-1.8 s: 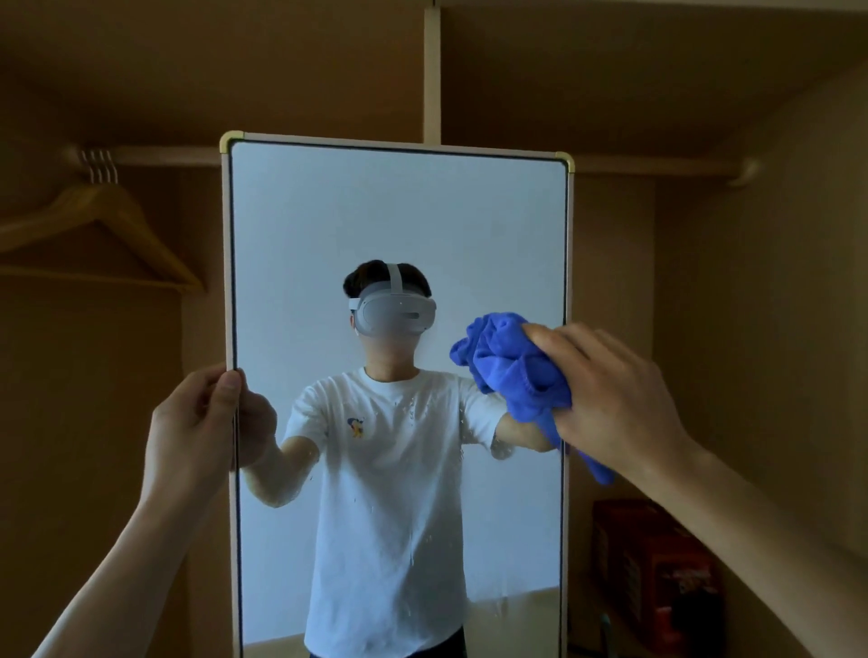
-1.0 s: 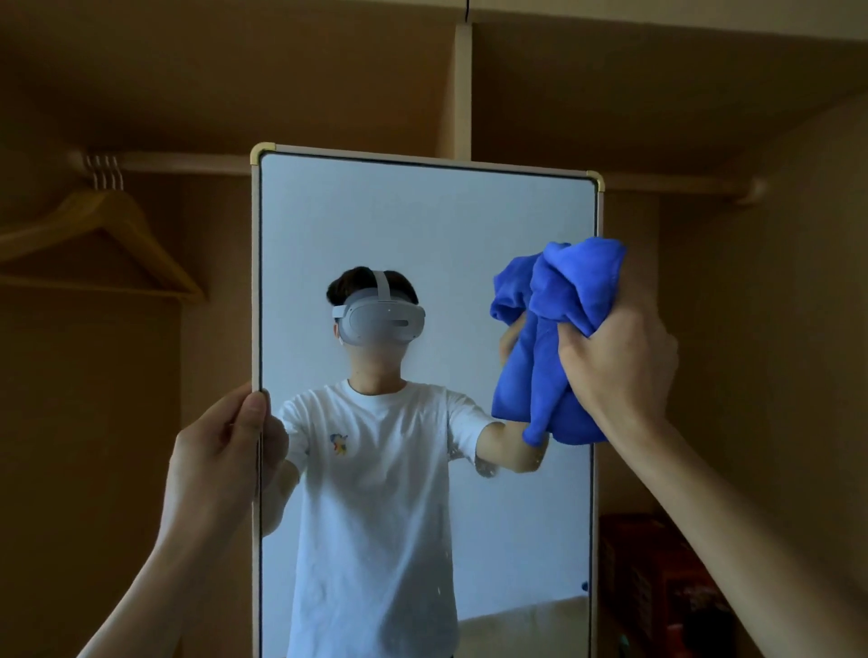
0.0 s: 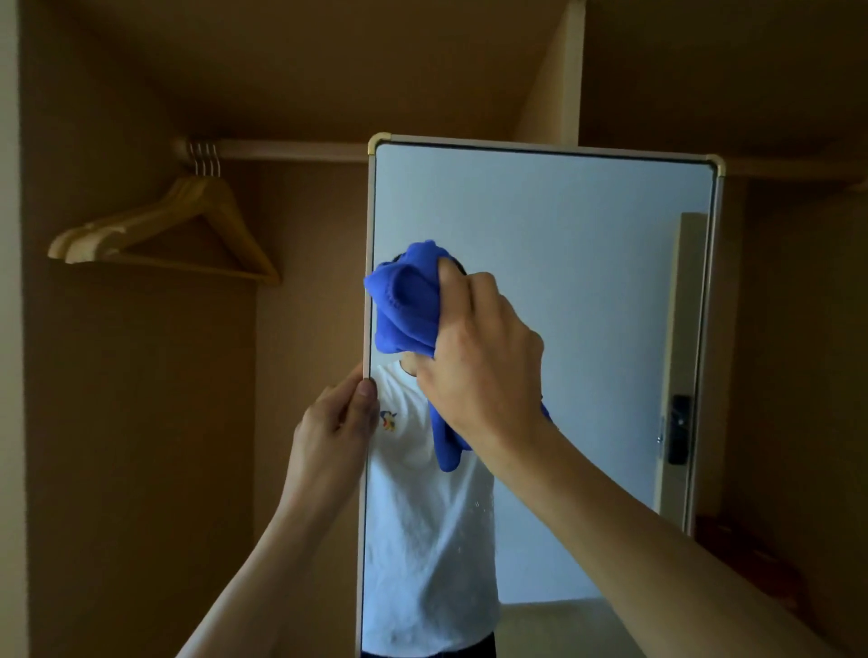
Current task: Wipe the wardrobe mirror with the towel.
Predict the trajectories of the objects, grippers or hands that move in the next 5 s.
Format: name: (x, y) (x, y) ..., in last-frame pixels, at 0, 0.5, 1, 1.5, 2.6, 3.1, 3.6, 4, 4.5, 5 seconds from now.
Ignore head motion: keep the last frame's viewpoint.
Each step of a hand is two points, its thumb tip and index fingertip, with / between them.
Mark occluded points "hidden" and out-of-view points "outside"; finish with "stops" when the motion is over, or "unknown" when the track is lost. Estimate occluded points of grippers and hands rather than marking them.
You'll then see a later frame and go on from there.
blue towel: (420, 319) (402, 401) (404, 511) (419, 464) (510, 449) (564, 511) (608, 450) (642, 478) (654, 517) (662, 454)
left hand: (367, 378)/(394, 384) (365, 433)/(389, 416) (337, 443)/(375, 448) (343, 459)/(377, 457) (355, 478)/(377, 483) (354, 478)/(369, 481) stops
right hand: (428, 359)/(449, 279) (423, 397)/(370, 350) (420, 520)/(382, 471) (444, 463)/(406, 423) (531, 445)/(483, 415) (572, 523)/(526, 481) (619, 462)/(573, 419) (664, 479)/(602, 450) (679, 522)/(625, 478) (692, 473)/(671, 403)

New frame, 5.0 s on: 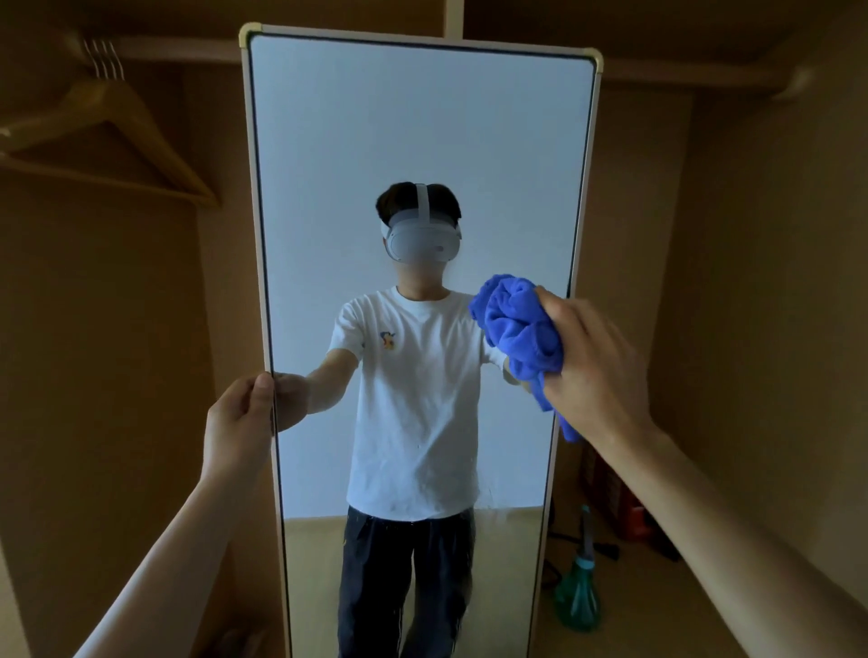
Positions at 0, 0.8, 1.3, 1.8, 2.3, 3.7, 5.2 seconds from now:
blue towel: (529, 342) (462, 350) (302, 372) (300, 447) (316, 545) (393, 483) (507, 443)
left hand: (261, 375)/(276, 377) (268, 373)/(283, 384) (245, 373)/(287, 382) (238, 374)/(292, 394) (262, 402)/(288, 406) (270, 452)/(289, 450) (270, 467)/(281, 469)
right hand: (554, 357)/(538, 296) (456, 352)/(475, 322) (334, 388)/(328, 327) (298, 455)/(274, 415) (313, 578)/(285, 519) (396, 494)/(362, 457) (514, 455)/(477, 416)

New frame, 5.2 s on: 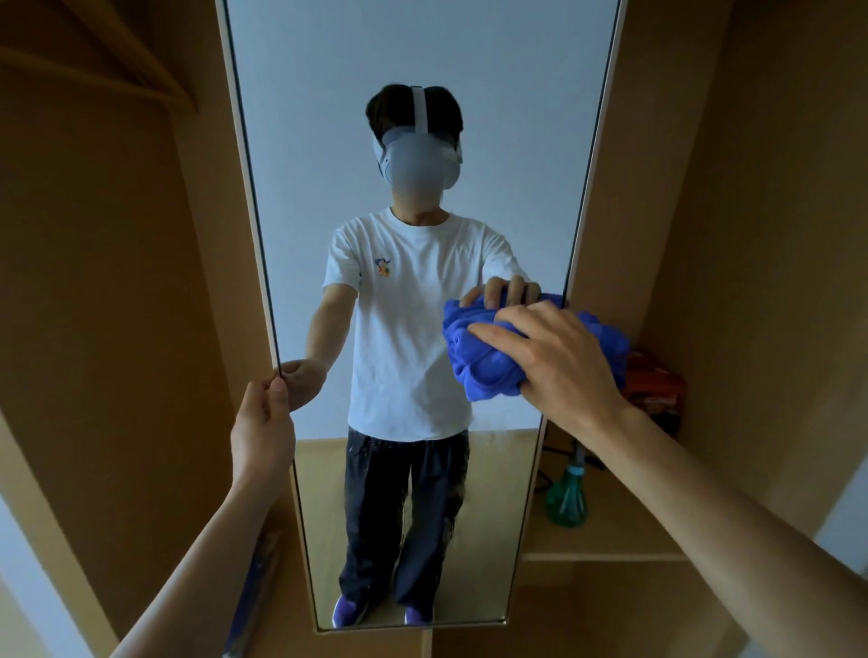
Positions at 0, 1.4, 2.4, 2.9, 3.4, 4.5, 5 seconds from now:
blue towel: (510, 355) (518, 386) (280, 413) (318, 435) (339, 520) (401, 522) (430, 454)
left hand: (274, 380)/(285, 383) (272, 389)/(295, 385) (236, 383)/(292, 390) (251, 407)/(304, 416) (275, 432)/(301, 440) (296, 466)/(300, 442) (313, 481)/(296, 448)
right hand: (517, 367)/(481, 328) (521, 396)/(528, 382) (291, 437)/(294, 384) (313, 443)/(300, 400) (323, 538)/(306, 494) (386, 536)/(363, 503) (427, 466)/(400, 424)

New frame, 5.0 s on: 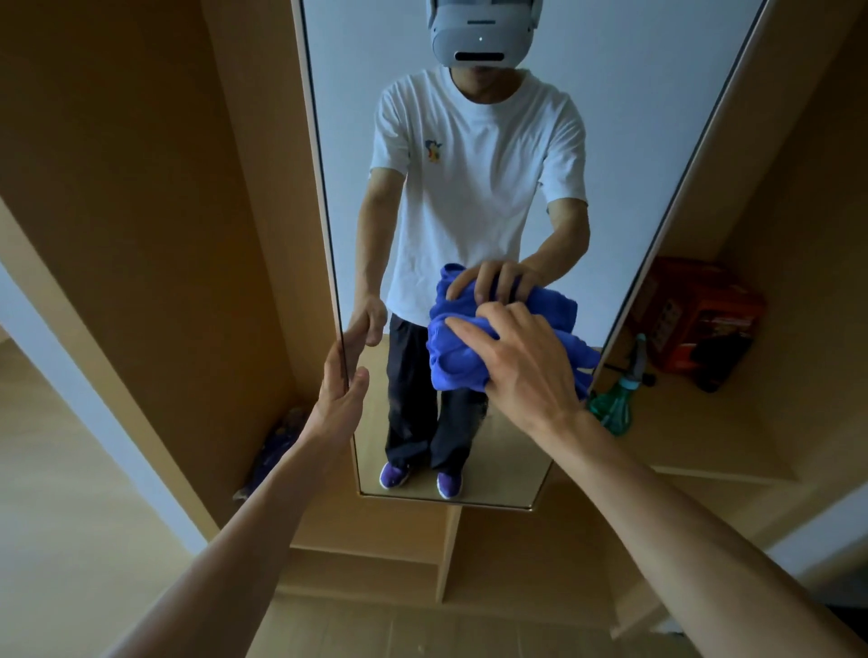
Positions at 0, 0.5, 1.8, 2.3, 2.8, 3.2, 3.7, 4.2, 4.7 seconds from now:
blue towel: (488, 353) (500, 397) (560, 424) (564, 413) (567, 391) (492, 377) (381, 373) (379, 391) (379, 406)
left hand: (363, 368)/(345, 335) (370, 375)/(348, 337) (383, 388)/(343, 343) (381, 400)/(342, 348) (370, 412)/(351, 349) (352, 420)/(348, 358) (342, 400)/(348, 361) (332, 386)/(348, 370) (339, 408)/(356, 404)
right hand: (485, 364)/(459, 318) (492, 409)/(469, 369) (554, 454)/(527, 403) (571, 427)/(571, 376) (572, 408)/(588, 372) (492, 393)/(496, 375) (379, 389)/(402, 351) (379, 403)/(365, 357) (373, 418)/(363, 371)

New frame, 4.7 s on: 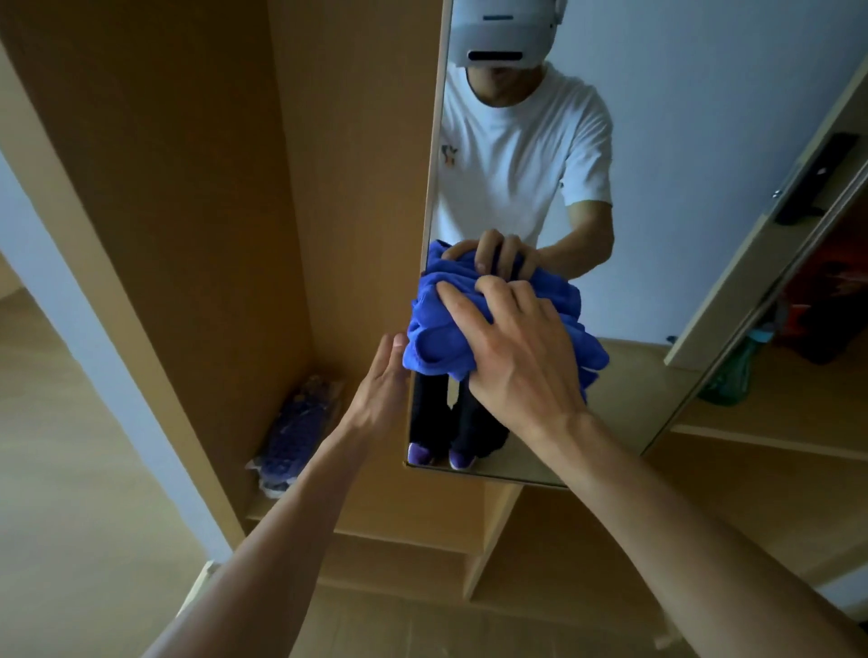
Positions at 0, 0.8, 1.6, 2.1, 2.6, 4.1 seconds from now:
blue towel: (475, 330) (458, 332) (447, 417) (494, 364) (518, 379) (573, 411)
left hand: (409, 339)/(432, 335) (398, 345)/(427, 352) (412, 364)/(431, 376) (412, 364)/(424, 337) (415, 372)/(441, 377) (412, 368)/(415, 339)
right hand: (467, 345)/(455, 282) (456, 341)/(449, 305) (449, 428)/(428, 397) (498, 364)/(479, 326) (513, 385)/(494, 348) (570, 414)/(551, 381)

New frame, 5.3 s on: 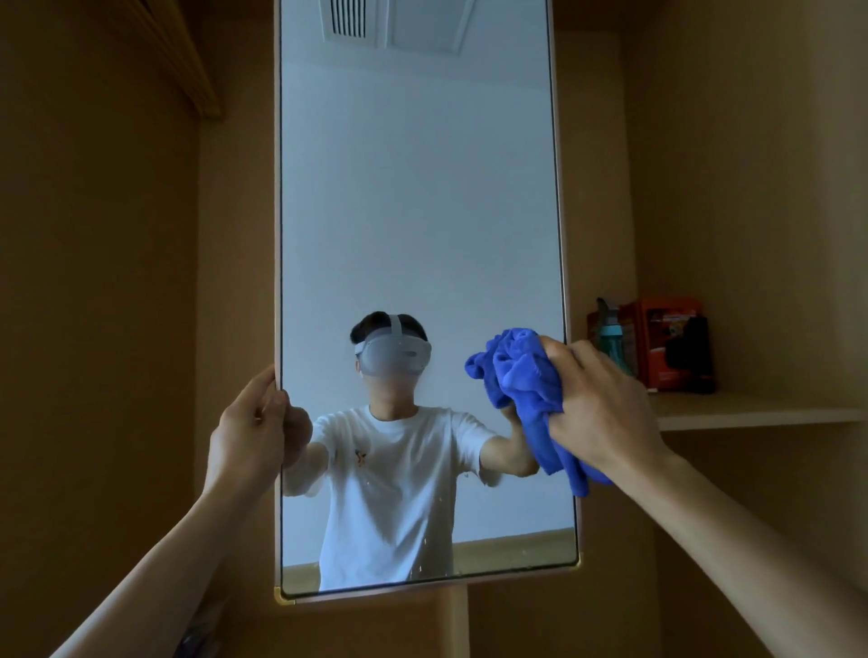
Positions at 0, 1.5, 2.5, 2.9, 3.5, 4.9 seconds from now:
blue towel: (536, 396) (342, 379) (298, 450) (303, 547) (334, 539) (396, 464)
left hand: (273, 390)/(292, 381) (270, 396)/(291, 365) (268, 484)/(289, 470) (236, 461)/(289, 482) (279, 489)/(289, 487) (285, 483)/(295, 494)
right hand: (555, 404)/(538, 347) (351, 380)/(365, 335) (310, 461)/(281, 422) (296, 574)/(286, 506) (331, 548)/(306, 500) (405, 468)/(379, 427)

